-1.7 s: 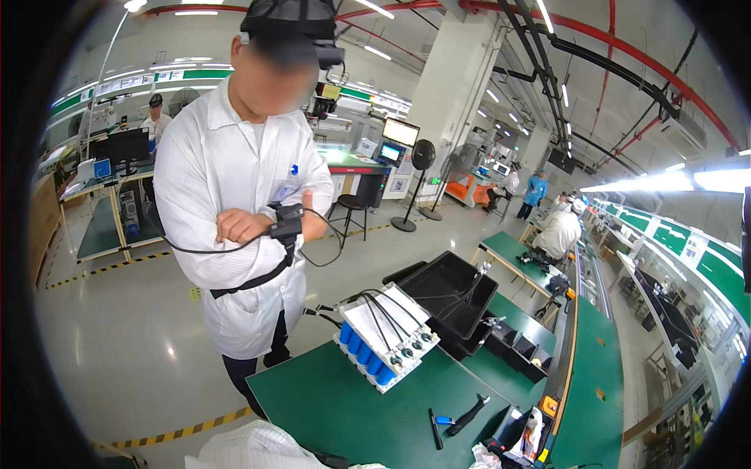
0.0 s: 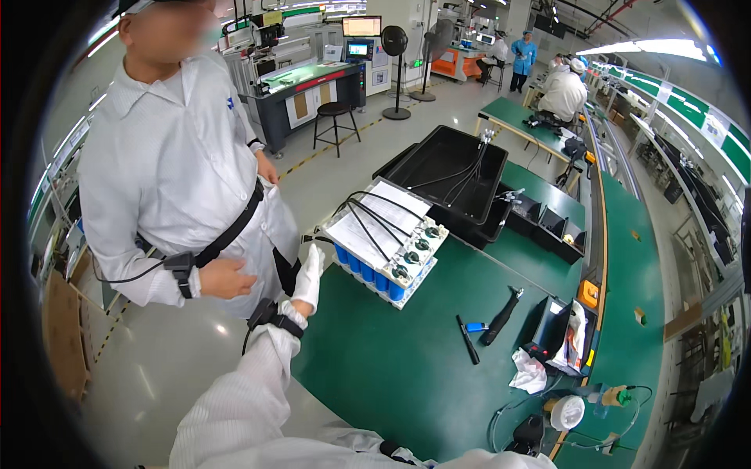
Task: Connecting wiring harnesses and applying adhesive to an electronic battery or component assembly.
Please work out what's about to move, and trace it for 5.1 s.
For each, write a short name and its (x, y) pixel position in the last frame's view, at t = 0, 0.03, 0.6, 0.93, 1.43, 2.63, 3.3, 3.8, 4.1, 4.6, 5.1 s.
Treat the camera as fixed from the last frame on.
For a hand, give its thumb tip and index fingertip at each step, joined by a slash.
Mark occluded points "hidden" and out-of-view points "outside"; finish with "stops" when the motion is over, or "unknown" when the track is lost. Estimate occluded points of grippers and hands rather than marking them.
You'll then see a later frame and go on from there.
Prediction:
blue-cell battery pack with white top and black cables: (385, 249) (385, 249) (377, 249) (388, 276) (413, 368) (410, 385) (411, 370) stops
printed sheet in clear sleeve: (378, 223) (378, 223) (369, 230) (382, 254) (402, 364) (414, 210) (419, 280) (404, 298) stops
black torque wrench with metal head: (501, 317) (501, 317) (501, 317) (501, 317) (501, 317) (501, 317) (501, 317) (505, 304) (499, 303) (487, 305) (489, 309)
left hand: (307, 252)/(316, 250) (306, 242)/(316, 241) (323, 230)/(332, 229) (343, 268)/(347, 272) (364, 410)/(359, 392) (370, 195)/(370, 194) (410, 255)/(404, 253) (376, 303)/(378, 303) (394, 324)/(398, 319) (398, 332)/(401, 327) (395, 335)/(398, 331)
right hand: outside outside (408, 262)/(406, 271) (425, 289)/(418, 300) (469, 379)/(460, 380) (475, 396)/(477, 398) (511, 362)/(512, 361) (464, 327)/(470, 317) (476, 330)/(480, 326) (484, 333)/(489, 331) (492, 332)/(496, 336)

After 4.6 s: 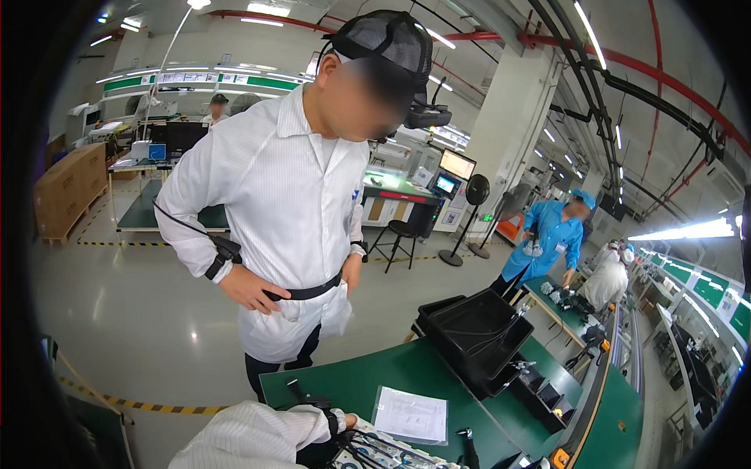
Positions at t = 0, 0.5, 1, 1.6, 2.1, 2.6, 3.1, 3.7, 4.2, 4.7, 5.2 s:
printed sheet in clear sleeve: (411, 415) (411, 415) (411, 415) (411, 415) (425, 423) (423, 419) (431, 425) stops
small blue stamp: hidden hidden hidden hidden hidden (449, 437) (441, 441) (436, 436) (426, 436) (443, 439) (448, 442)
black torque wrench with metal head: (468, 448) (469, 450) (467, 454) (470, 452) (478, 466) stops
left hand: (376, 440)/(379, 438) (372, 442)/(375, 440) (369, 446)/(369, 448) (381, 397)/(379, 381) (393, 428)/(381, 413) (383, 431)/(385, 407) (392, 439)/(392, 413) (392, 439)/(392, 414) (391, 440)/(390, 414) (395, 433)/(394, 410) (414, 362)/(435, 377)
right hand: outside outside outside (472, 463)/outside outside (459, 433)/(450, 434) (430, 441)/(437, 437) (425, 436)/(432, 433) (417, 436)/(425, 433) (449, 434)/(454, 433) (540, 431)/(517, 424)

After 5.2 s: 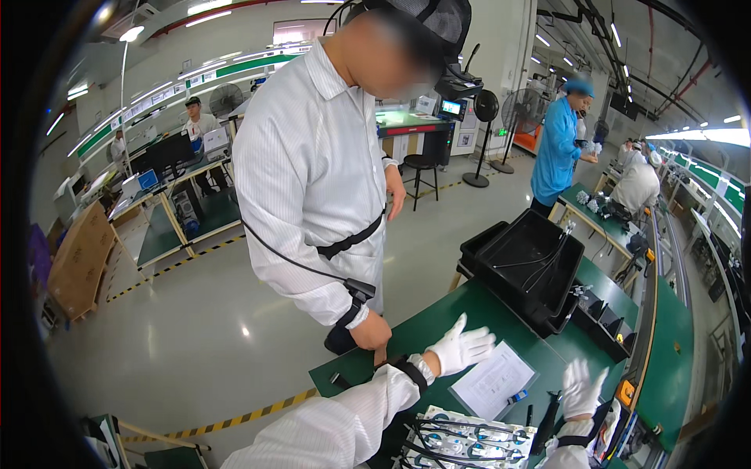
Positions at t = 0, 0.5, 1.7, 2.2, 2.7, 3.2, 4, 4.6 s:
left hand: (469, 319)/(495, 330) (445, 340)/(471, 358) (462, 356)/(472, 375) (463, 359)/(473, 376) (461, 367)/(470, 381) (450, 381)/(443, 350) (484, 331)/(491, 343) (521, 441)/(530, 407)
right hand: (608, 373)/(585, 367) (575, 395)/(549, 393) (543, 405)/(535, 409) (538, 410)/(531, 415) (529, 415)/(521, 418) (508, 418)/(525, 416) (595, 398)/(586, 398) (423, 460)/(419, 468)

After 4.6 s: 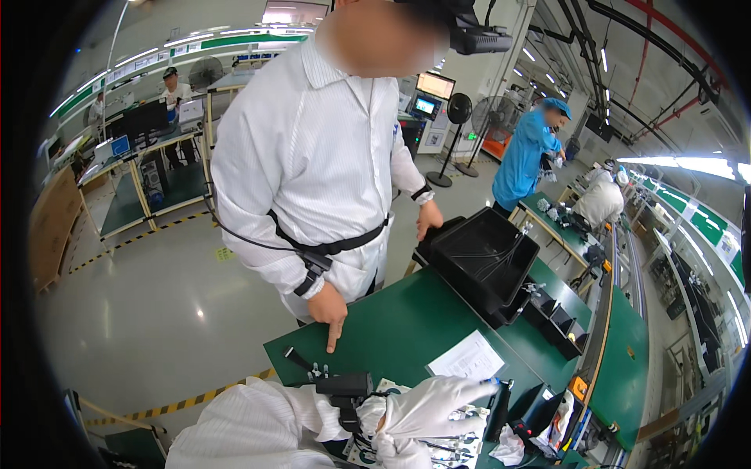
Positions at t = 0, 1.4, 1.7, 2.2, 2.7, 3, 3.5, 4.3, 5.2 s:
black torque wrench with metal head: (499, 409) (499, 409) (499, 409) (502, 401) (520, 414) (505, 445) (514, 427) (539, 424) (518, 456)
left hand: (478, 419)/(485, 386) (422, 411)/(424, 391) (427, 440)/(436, 410) (405, 457)/(414, 405) (394, 443)/(410, 403) (390, 441)/(404, 408) (393, 440)/(400, 409) stops
right hand: (382, 438)/(377, 446) (428, 463)/(435, 463) (494, 440)/(501, 433) (488, 420)/(489, 417) (504, 434)/(512, 431) (500, 468)/(510, 465) (527, 437)/(528, 433) (525, 442)/(535, 443) (522, 459)/(525, 458)

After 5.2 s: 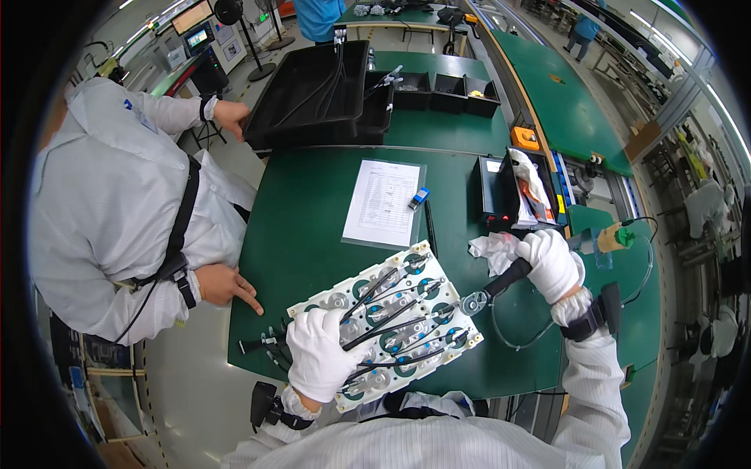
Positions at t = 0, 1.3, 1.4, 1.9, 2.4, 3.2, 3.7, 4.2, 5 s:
black torque wrench with metal head: (500, 284) (485, 257) (479, 265) (471, 204) (455, 230) stops
black marker pen: (429, 227) (429, 227) (429, 227) (429, 227) (429, 227) (449, 297) (445, 334) (455, 302) (469, 249)
left hand: (368, 344)/(342, 312) (366, 337)/(333, 306) (372, 341)/(337, 313) (375, 346)/(343, 313) (229, 259)/(273, 240) (415, 326)/(406, 297) (393, 323)/(397, 310) (347, 294)/(335, 295) (370, 328)/(354, 325)
right hand: (520, 258)/(523, 256) (497, 239)/(496, 232) (493, 263)/(493, 246) (467, 234)/(478, 220) (434, 233)/(448, 239) (408, 319)/(407, 309) (417, 303)/(407, 302) (530, 227)/(503, 207) (416, 254)/(428, 272)

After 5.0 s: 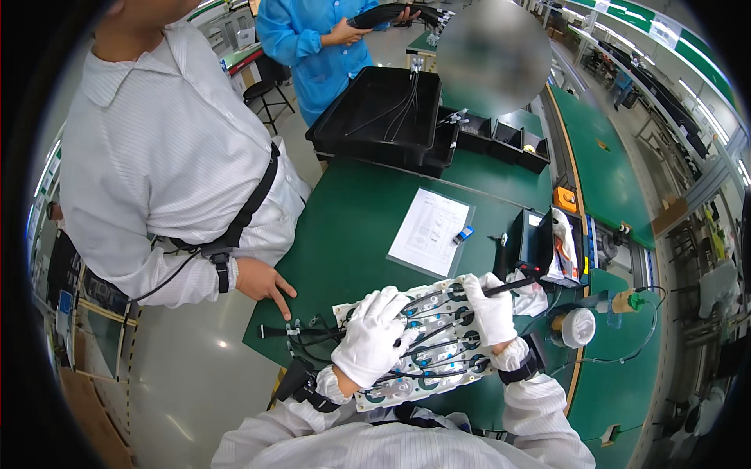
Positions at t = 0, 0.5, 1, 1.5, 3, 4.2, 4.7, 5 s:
black marker pen: (510, 285) (512, 313) (605, 270) (585, 319) (518, 357) (509, 281) (513, 287) (519, 303)
left hand: (412, 335)/(398, 329) (410, 329)/(397, 323) (412, 336)/(399, 327) (409, 329)/(396, 320) (404, 329)/(385, 332) stops
right hand: (465, 280)/(470, 298) (468, 301)/(472, 316) (579, 221)/(568, 222) (559, 275)/(525, 288) (473, 347)/(484, 364) (479, 270)/(480, 281) (484, 276)/(484, 287) (487, 292)/(486, 300)

